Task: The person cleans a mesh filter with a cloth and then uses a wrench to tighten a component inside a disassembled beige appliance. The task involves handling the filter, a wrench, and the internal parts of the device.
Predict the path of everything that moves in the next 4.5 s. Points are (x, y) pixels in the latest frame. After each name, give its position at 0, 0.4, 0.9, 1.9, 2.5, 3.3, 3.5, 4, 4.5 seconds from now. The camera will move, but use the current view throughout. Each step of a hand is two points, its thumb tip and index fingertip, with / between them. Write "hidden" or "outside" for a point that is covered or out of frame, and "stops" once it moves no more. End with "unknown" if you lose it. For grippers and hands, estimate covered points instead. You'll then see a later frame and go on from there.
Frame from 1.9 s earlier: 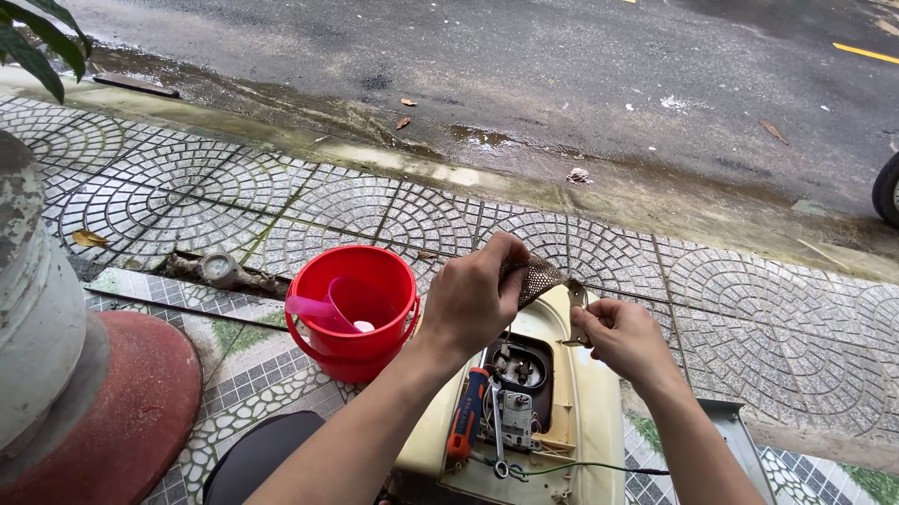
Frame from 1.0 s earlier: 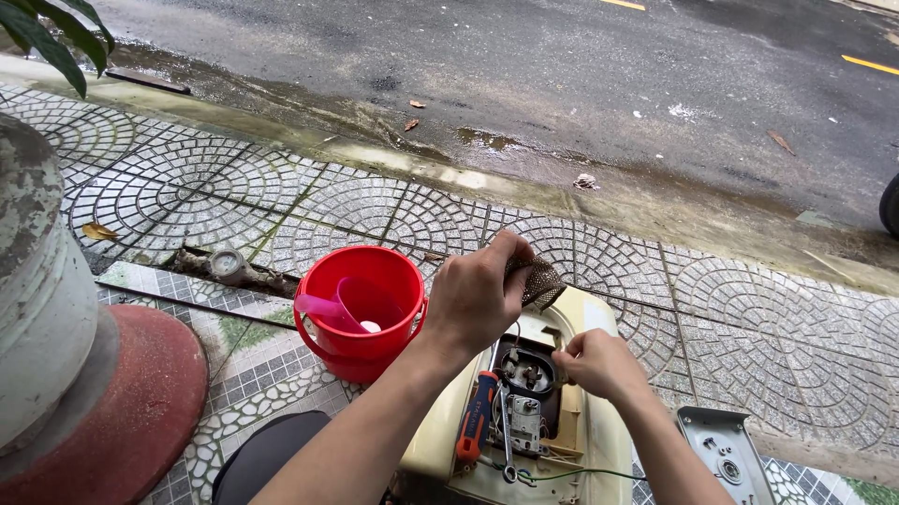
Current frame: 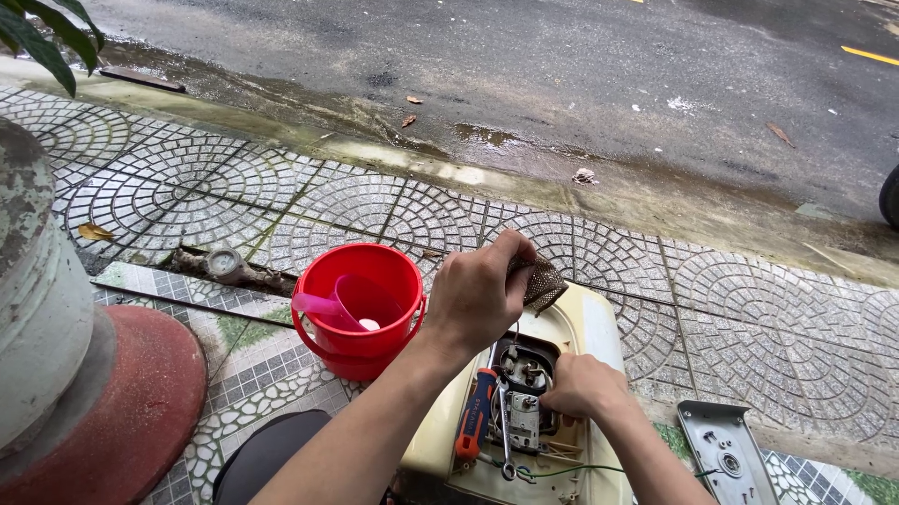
brown mesh scouring cloth: (544, 283) (545, 285) (542, 283) (554, 307) (569, 305) (543, 294) (553, 333) (548, 355) (546, 359)
flat metal bracket: hidden hidden hidden hidden (574, 391) (566, 391) (577, 332) (620, 302) (595, 313)
left hand: (532, 268)/(527, 255) (532, 270)/(527, 258) (531, 268)/(526, 257) (541, 296)/(542, 285) (556, 295)/(557, 285) (531, 284)/(528, 276) (544, 316)/(547, 305) (558, 321)/(550, 331) (564, 344)/(569, 335)
right hand: (550, 397)/(562, 390) (517, 452)/(532, 404) (518, 431)/(532, 398) (722, 364)/(726, 355) (691, 359)/(697, 345) (552, 369)/(552, 368) (563, 333)/(558, 346) (605, 279)/(597, 307) (572, 293)/(567, 322)

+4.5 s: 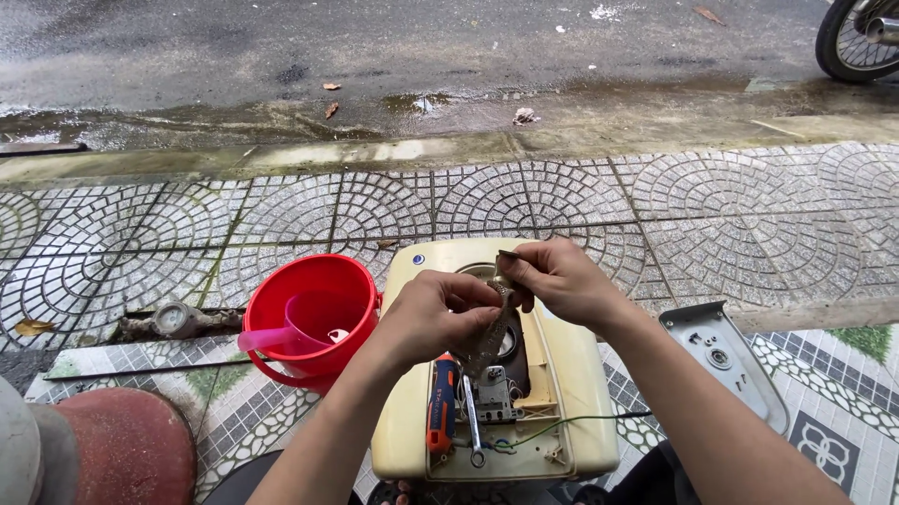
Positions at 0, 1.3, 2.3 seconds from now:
brown mesh scouring cloth: (486, 337) (452, 290) (488, 265)
flat metal bracket: (503, 286) (479, 260) (491, 261)
left hand: (499, 317)/(504, 305) (449, 278)/(445, 259) (478, 257)/(483, 251)

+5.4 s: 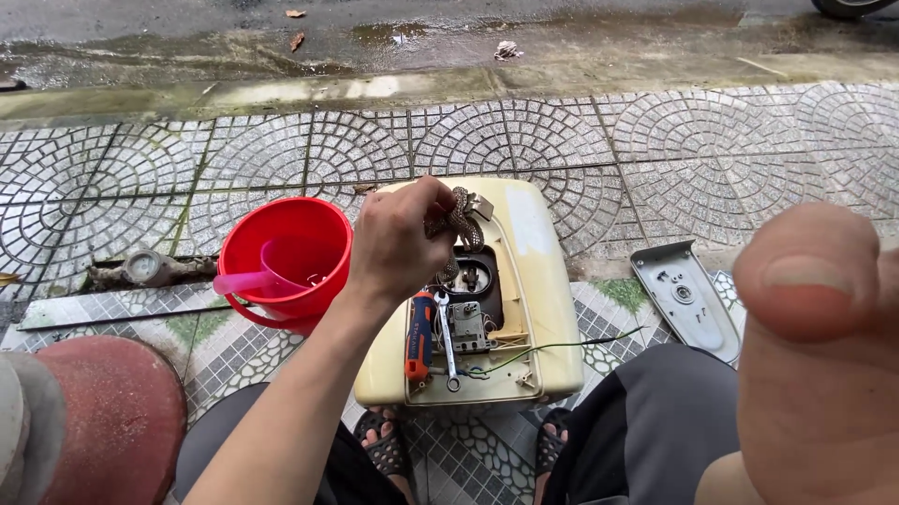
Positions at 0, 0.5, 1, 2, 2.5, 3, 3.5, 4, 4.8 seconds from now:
flat metal bracket: (478, 208) (476, 205) (479, 217) (484, 224) (488, 216) (495, 209) (502, 202) stops
left hand: (451, 230)/(447, 206) (454, 224)/(448, 205) (453, 228)/(453, 217) (456, 229)/(449, 216) (444, 220)/(446, 211) (456, 235)/(456, 223) (452, 218)/(441, 206) (447, 211)/(435, 200) (454, 225)/(441, 211)

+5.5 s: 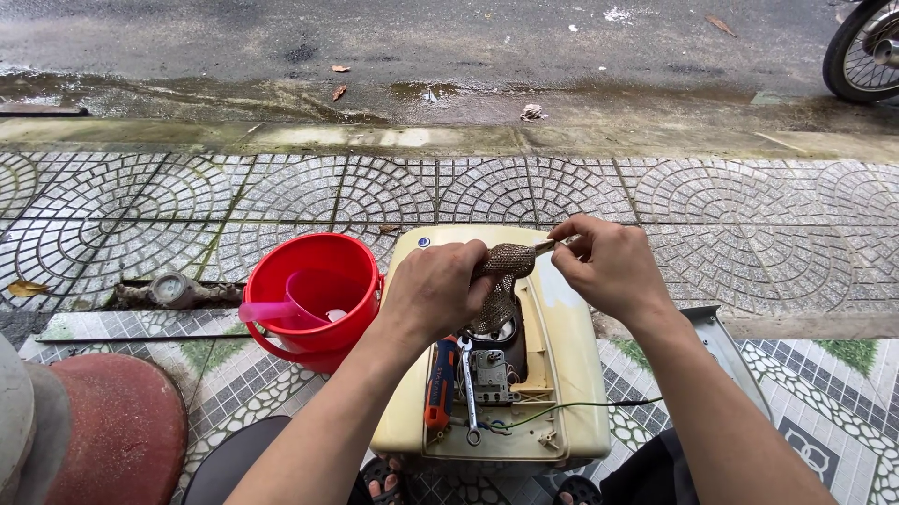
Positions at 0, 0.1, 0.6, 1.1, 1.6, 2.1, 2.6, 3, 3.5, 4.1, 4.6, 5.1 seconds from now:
brown mesh scouring cloth: (503, 274) (503, 273) (518, 305) (514, 304) (514, 311) (516, 310) (519, 323) (521, 345) (524, 341) (518, 341) (516, 319) (525, 278)
flat metal bracket: (542, 248) (543, 248) (532, 267) (534, 270) (535, 280) (539, 280) (533, 289) (535, 308) (541, 298) (546, 264) (544, 249) (548, 243)
left hand: (489, 278)/(480, 268) (489, 279)/(479, 268) (498, 323)/(493, 303) (492, 318)/(489, 296) (493, 319)/(489, 300) (494, 317)/(488, 298) (498, 332)/(492, 313) (510, 335)/(501, 319) (511, 335)/(502, 322) (499, 358)/(485, 340) (488, 305)/(482, 297) (507, 272)/(499, 270)
right hand: (556, 248)/(551, 241) (559, 248)/(553, 241) (561, 256)/(558, 248) (560, 259)/(556, 251) (556, 271)/(554, 266) (559, 272)/(557, 267) (551, 283)/(551, 275) (540, 298)/(545, 294) (559, 286)/(559, 280) (576, 269)/(563, 261) (578, 258)/(557, 245) (581, 253)/(561, 237)

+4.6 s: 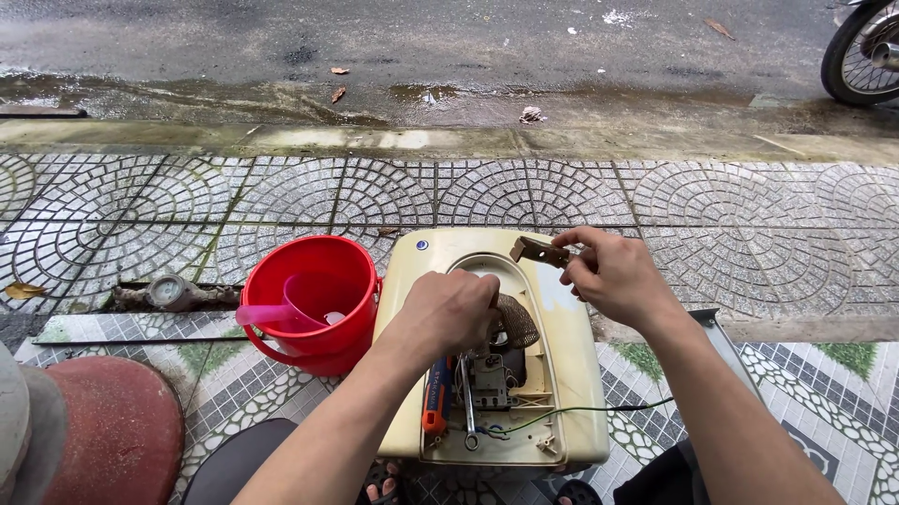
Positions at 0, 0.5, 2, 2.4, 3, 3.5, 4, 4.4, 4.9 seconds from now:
brown mesh scouring cloth: (514, 323) (523, 282) (537, 350) (537, 367) (523, 355) (514, 368) (517, 376) (498, 379) (508, 373)
flat metal bracket: (542, 252) (545, 247) (533, 261) (535, 263) (535, 301) (513, 336) (503, 334) stops
left hand: (486, 308)/(479, 301) (505, 275)/(496, 273) (516, 340)/(511, 330) (522, 361)/(516, 358) (506, 350)/(491, 339) (505, 355)/(490, 350) (507, 391)/(513, 376) (458, 339)/(463, 337) (473, 347)/(480, 340)
right hand: (576, 262)/(554, 248) (579, 256)/(558, 241) (572, 268)/(552, 261) (572, 267)/(554, 261) (566, 278)/(549, 271) (573, 269)/(556, 262) (541, 337)/(521, 316) (521, 389)/(511, 380) (511, 334)/(516, 327)

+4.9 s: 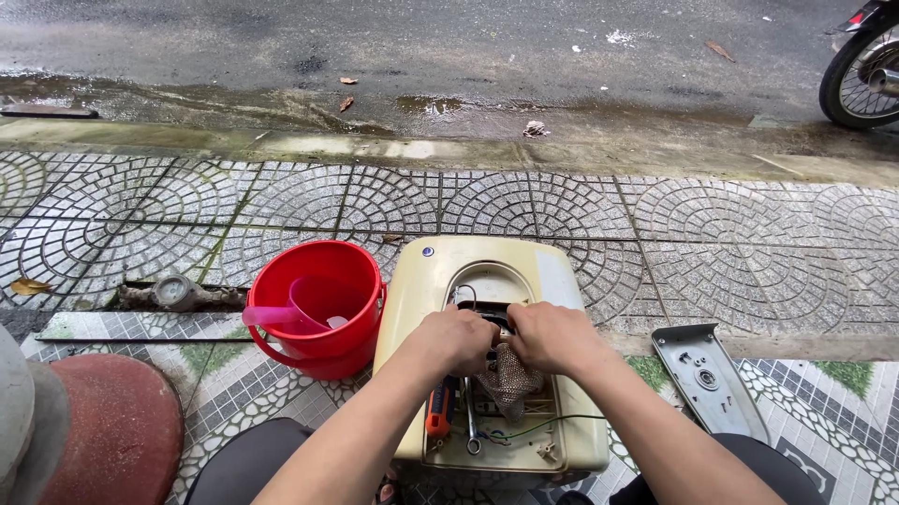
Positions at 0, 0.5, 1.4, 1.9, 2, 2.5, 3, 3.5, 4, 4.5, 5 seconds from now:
brown mesh scouring cloth: (511, 377) (513, 371) (523, 376) (527, 376) (525, 376) (506, 381) (512, 379) (537, 396) (516, 394) stops
flat metal bracket: (504, 334) (506, 302) (533, 329) (537, 327) (536, 327) (529, 333) (502, 340) hidden hidden hidden hidden
left hand: (477, 351)/(484, 345) (448, 320)/(453, 316) (480, 330)/(461, 316) (479, 328)/(468, 328) (478, 326)/(468, 326) (475, 320)/(467, 322) (476, 321)/(471, 324) (508, 406)/(500, 367) (494, 362)/(471, 340) (481, 346)/(458, 334) (464, 320)/(459, 319)
right hand: (515, 338)/(520, 332) (533, 312)/(534, 315) (548, 346)/(564, 346) (544, 346)/(566, 360) (544, 347)/(564, 362) (524, 370)/(538, 358) (523, 345)/(507, 340) (503, 341)/(497, 338) (507, 337)/(508, 338) (505, 333)/(505, 336) (510, 334)/(501, 335)

